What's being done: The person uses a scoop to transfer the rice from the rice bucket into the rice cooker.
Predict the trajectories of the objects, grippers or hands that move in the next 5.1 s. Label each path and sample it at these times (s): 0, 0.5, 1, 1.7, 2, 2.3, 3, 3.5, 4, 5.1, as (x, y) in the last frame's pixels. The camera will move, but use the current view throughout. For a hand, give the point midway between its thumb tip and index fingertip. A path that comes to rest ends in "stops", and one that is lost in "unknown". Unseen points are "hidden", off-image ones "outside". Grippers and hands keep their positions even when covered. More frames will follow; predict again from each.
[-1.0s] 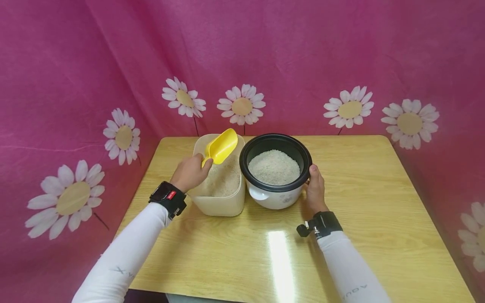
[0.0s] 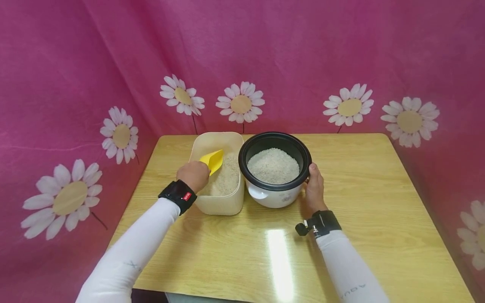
yellow plastic scoop: (211, 162) (213, 166) (215, 167) (218, 167) (222, 168) (222, 169) (226, 169) (226, 166) (222, 159) (216, 152)
left hand: (209, 174) (213, 175) (216, 176) (219, 178) (222, 178) (222, 178) (225, 175) (223, 173) (218, 169) (212, 164)

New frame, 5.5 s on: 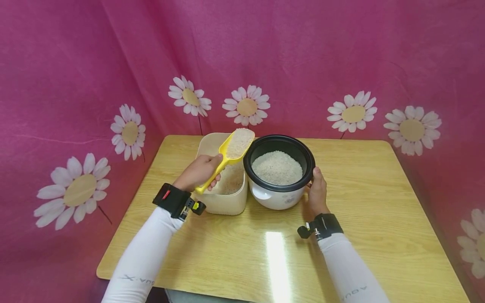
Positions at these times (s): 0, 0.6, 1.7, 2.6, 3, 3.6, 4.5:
yellow plastic scoop: (233, 149) (258, 152) (265, 153) (264, 150) (237, 139) (221, 161) (224, 171)
left hand: (227, 164) (249, 167) (254, 166) (253, 165) (228, 154) (216, 171) (220, 179)

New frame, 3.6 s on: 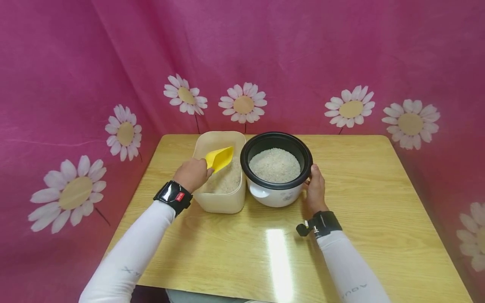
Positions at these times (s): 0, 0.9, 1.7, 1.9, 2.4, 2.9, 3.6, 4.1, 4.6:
yellow plastic scoop: (218, 160) (222, 170) (227, 178) (227, 179) (227, 178) (228, 177) (227, 165) (221, 158) (213, 155)
left hand: (213, 170) (218, 178) (223, 182) (222, 183) (222, 183) (223, 183) (222, 173) (215, 168) (208, 168)

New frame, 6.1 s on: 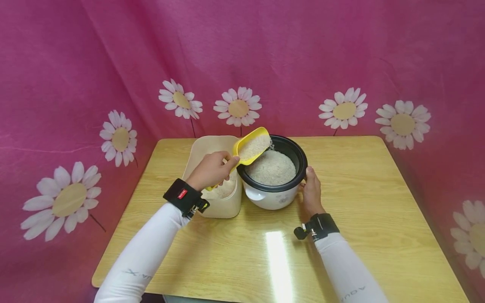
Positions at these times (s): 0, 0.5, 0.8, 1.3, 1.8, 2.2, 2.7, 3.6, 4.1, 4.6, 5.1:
yellow plastic scoop: (249, 149) (250, 150) (249, 149) (252, 149) (250, 147) (249, 146) (251, 145) (241, 143) (211, 141) (214, 157) (217, 169)
left hand: (240, 163) (242, 164) (241, 163) (243, 163) (242, 162) (240, 160) (241, 160) (232, 159) (205, 156) (208, 168) (215, 177)

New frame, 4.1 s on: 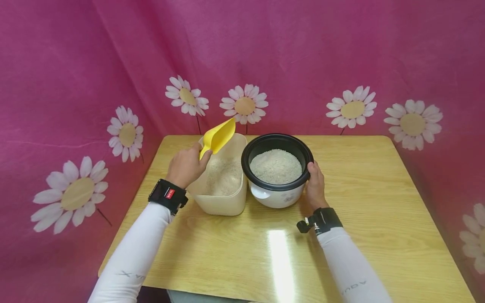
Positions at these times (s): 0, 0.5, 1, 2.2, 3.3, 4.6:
yellow plastic scoop: (217, 139) (220, 154) (222, 167) (223, 171) (230, 175) (230, 169)
left hand: (211, 154) (213, 166) (220, 175) (222, 180) (226, 185) (228, 179)

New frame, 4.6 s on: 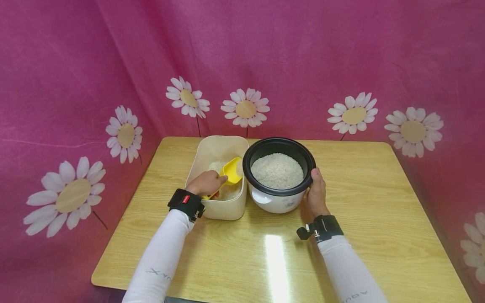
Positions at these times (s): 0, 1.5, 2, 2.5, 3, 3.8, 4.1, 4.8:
yellow plastic scoop: (231, 172) (228, 167) (221, 161) (221, 157) (241, 152) (266, 160) (269, 162) (276, 161)
left hand: (228, 183) (225, 177) (218, 173) (216, 172) (232, 173) (256, 177) (259, 178) (262, 179)

